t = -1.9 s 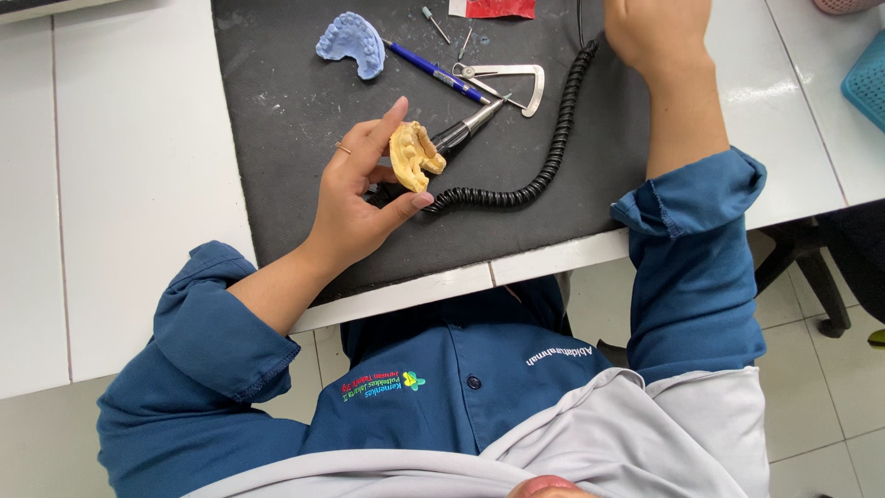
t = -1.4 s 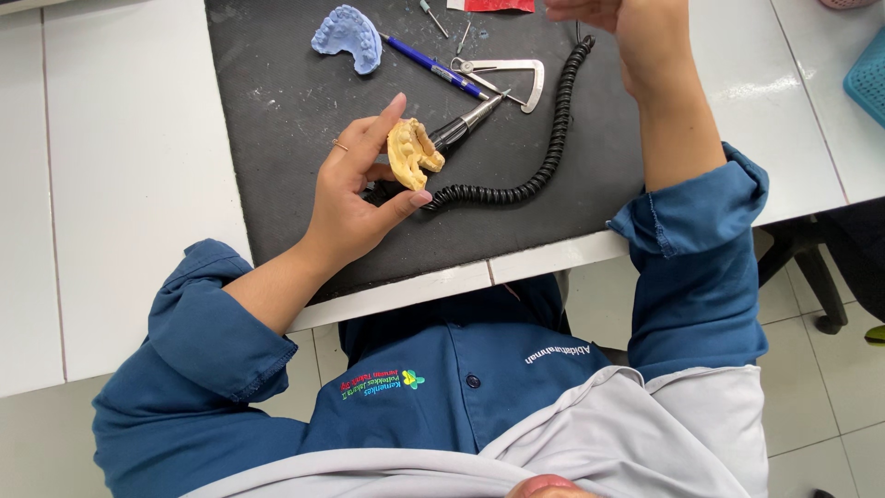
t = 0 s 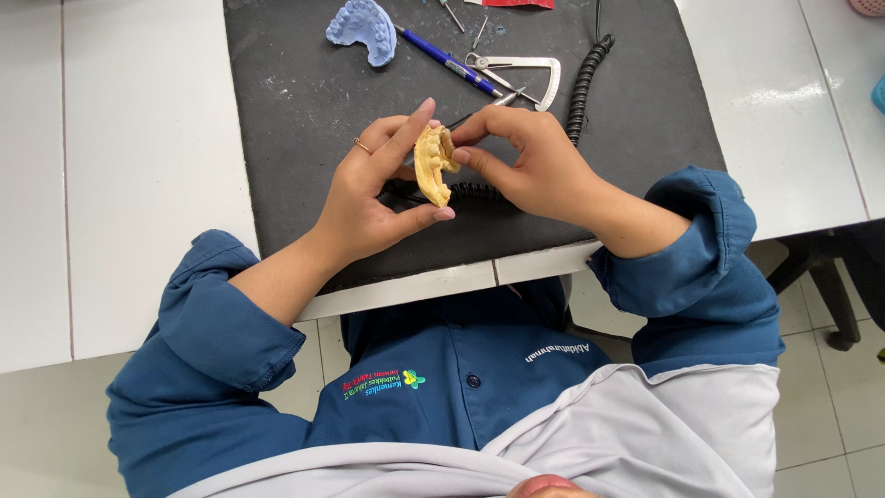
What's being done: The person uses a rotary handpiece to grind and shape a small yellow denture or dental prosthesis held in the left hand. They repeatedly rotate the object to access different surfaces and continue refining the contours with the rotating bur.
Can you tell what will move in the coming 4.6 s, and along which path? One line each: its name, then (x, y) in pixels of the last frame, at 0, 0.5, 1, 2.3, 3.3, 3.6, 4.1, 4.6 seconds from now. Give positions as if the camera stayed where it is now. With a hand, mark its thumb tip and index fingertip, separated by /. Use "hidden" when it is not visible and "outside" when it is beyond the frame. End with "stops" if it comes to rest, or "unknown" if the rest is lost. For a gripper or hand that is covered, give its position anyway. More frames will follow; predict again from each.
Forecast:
yellow dental cast: (431, 162) (432, 164) (432, 165) (434, 169) (432, 169) (433, 174) (438, 179) (426, 175)
small beige dental bridge: (447, 144) (448, 146) (449, 147) (450, 150) (450, 149) (450, 156) (455, 158) (474, 149)
left hand: (457, 222)/(432, 108) (458, 223)/(433, 109) (456, 223)/(432, 111) (458, 229)/(439, 120) (458, 227)/(439, 117) (455, 228)/(444, 124) (455, 233)/(449, 127) (441, 230)/(441, 134)
right hand: (459, 160)/(452, 140) (463, 152)/(455, 139) (464, 149)/(458, 137) (466, 145)/(485, 145) (460, 172)/(456, 158) (456, 178)/(461, 164) (454, 178)/(461, 163) (471, 158)/(467, 162)

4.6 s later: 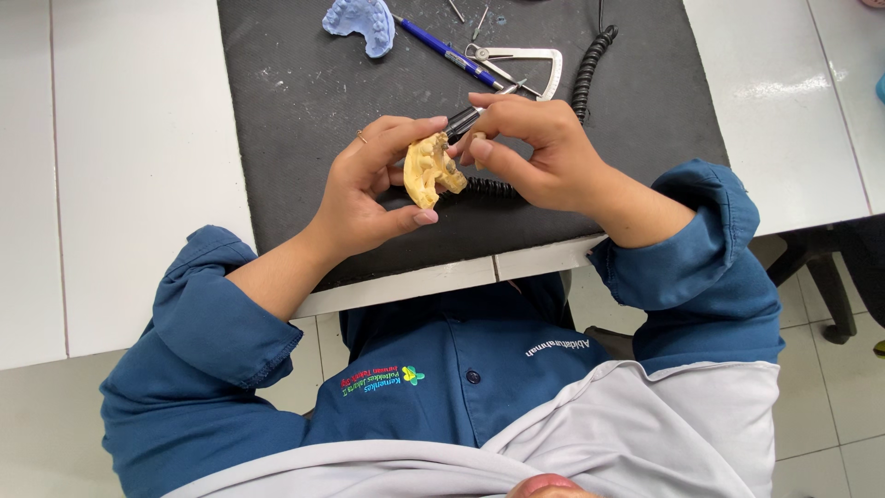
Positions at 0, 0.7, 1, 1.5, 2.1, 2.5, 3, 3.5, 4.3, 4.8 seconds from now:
yellow dental cast: (426, 169) (425, 168) (431, 174) (434, 175) (436, 174) (429, 161) (423, 156) (371, 89) (366, 95) (366, 95)
small beige dental bridge: (476, 142) (466, 145) (456, 157) (455, 157) (457, 155) (452, 146) (458, 130) (470, 117) (442, 158) (432, 155)
left hand: (442, 225)/(442, 127) (442, 228)/(432, 113) (451, 239)/(441, 120) (455, 238)/(445, 121) (458, 235)/(446, 121) (453, 220)/(436, 109) (449, 212)/(430, 105) (398, 127)/(353, 62) (440, 172)/(435, 149) (424, 166)/(425, 140)
right hand: (472, 151)/(468, 155) (470, 156)/(460, 149) (462, 172)/(465, 156) (458, 171)/(463, 155) (459, 166)/(465, 152) (462, 166)/(462, 152) (471, 146)/(461, 129) (479, 127)/(466, 120) (475, 150)/(456, 133) (489, 120)/(459, 103)

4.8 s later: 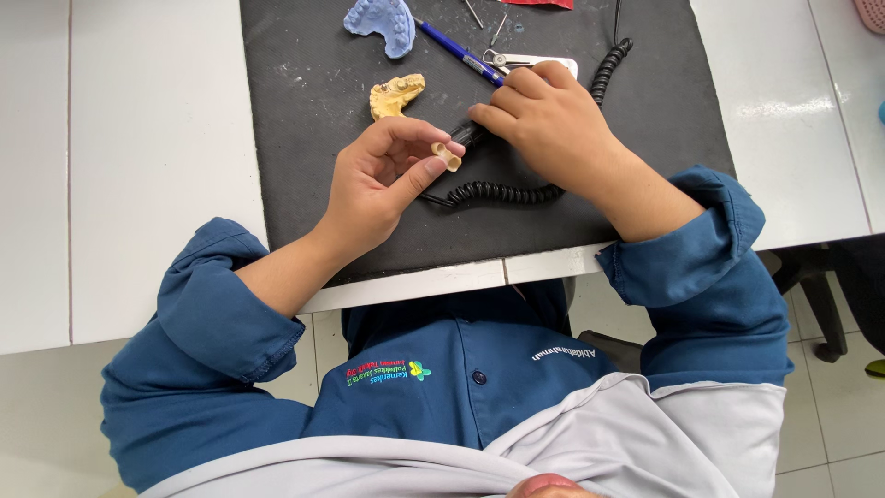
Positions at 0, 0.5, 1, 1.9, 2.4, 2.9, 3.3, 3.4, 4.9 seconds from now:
small beige dental bridge: (447, 156) (418, 129) (400, 114) (438, 167) (445, 165) stops
black corded rotary handpiece: (463, 137) (472, 95) (751, 42) (614, 188) (594, 221) (591, 224) (582, 227) (581, 227) (569, 234)
left hand: (438, 166)/(441, 140) (410, 136)/(410, 111) (391, 116)/(395, 95) (432, 168)/(435, 146) (441, 176)/(444, 152) (442, 180)/(447, 154) stops
right hand: (503, 123)/(474, 106) (537, 35)/(524, 34) outside (539, 174)/(541, 135) (524, 201)/(519, 174) (519, 202)/(512, 174) (512, 206)/(508, 179) (512, 205)/(509, 179) (507, 209)/(508, 188)

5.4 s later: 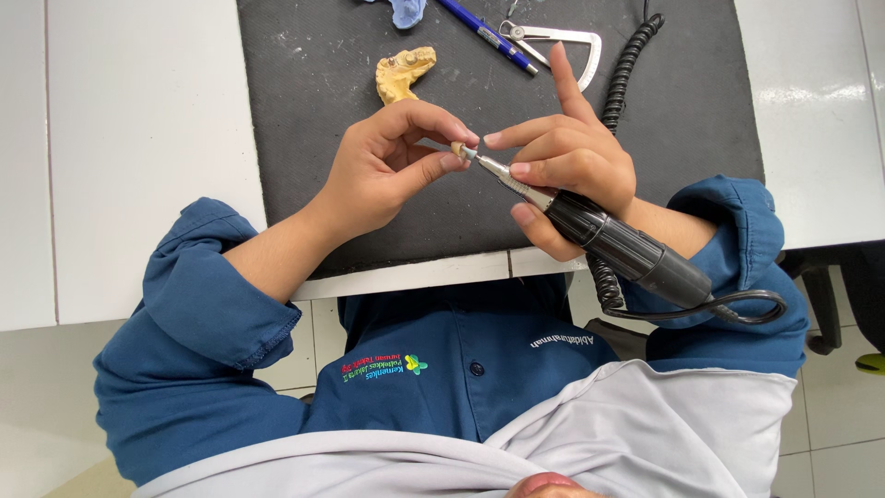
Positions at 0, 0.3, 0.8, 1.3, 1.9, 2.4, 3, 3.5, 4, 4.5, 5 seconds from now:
black corded rotary handpiece: (608, 238) (609, 241) (611, 242) (608, 241) (607, 245) (600, 246) (595, 255) stops
right hand: (522, 196)/(526, 173) (522, 197)/(526, 175) (524, 198)/(527, 176) (523, 199)/(527, 177) (522, 200)/(526, 180) (518, 205)/(522, 184) (513, 209)/(520, 190) (510, 212)/(518, 192) stops

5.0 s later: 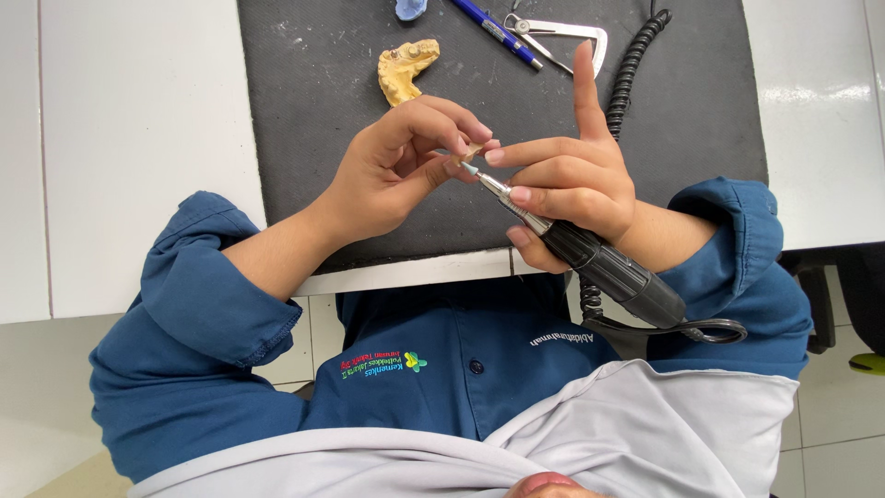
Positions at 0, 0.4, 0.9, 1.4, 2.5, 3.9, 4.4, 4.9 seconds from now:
small beige dental bridge: (470, 152) (473, 150) (471, 148) (473, 149) (449, 128) (461, 148) (461, 152) (463, 156)
black corded rotary handpiece: (596, 260) (597, 259) (598, 260) (598, 262) (623, 241) (626, 244) (657, 186) (654, 195)
left hand: (460, 168)/(463, 152) (460, 168)/(464, 152) (461, 167)/(465, 151) (462, 170)/(468, 155) (436, 133)/(454, 106) (453, 158)/(453, 160) (459, 146)/(452, 162) (462, 145)/(453, 167)
right hand: (515, 218)/(521, 199) (515, 218)/(523, 199) (516, 217)/(524, 198) (518, 219)/(525, 198) (549, 185)/(559, 162) (534, 213)/(534, 189) (555, 183)/(548, 169) (551, 186)/(542, 175)

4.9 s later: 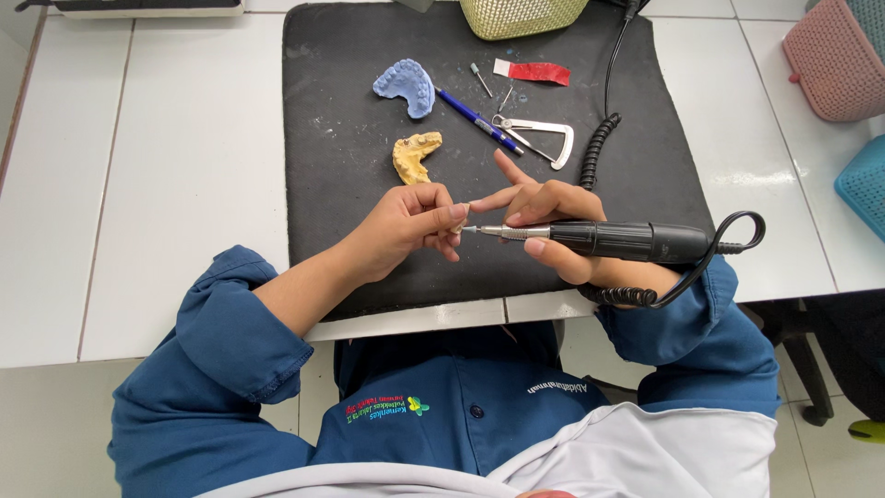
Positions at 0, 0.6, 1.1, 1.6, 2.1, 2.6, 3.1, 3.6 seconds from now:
small beige dental bridge: (462, 216) (461, 214) (462, 216) (465, 207) (465, 203) (462, 197) (460, 199) (460, 210)
black corded rotary handpiece: (613, 241) (605, 242) (603, 242) (606, 246) (604, 258) (603, 261) (600, 267) (597, 274)
left hand: (461, 207)/(453, 225) (460, 205)/(453, 220) (460, 206)/(454, 219) (461, 212)/(460, 214) (458, 210)/(462, 209) (457, 210)/(465, 202) stops

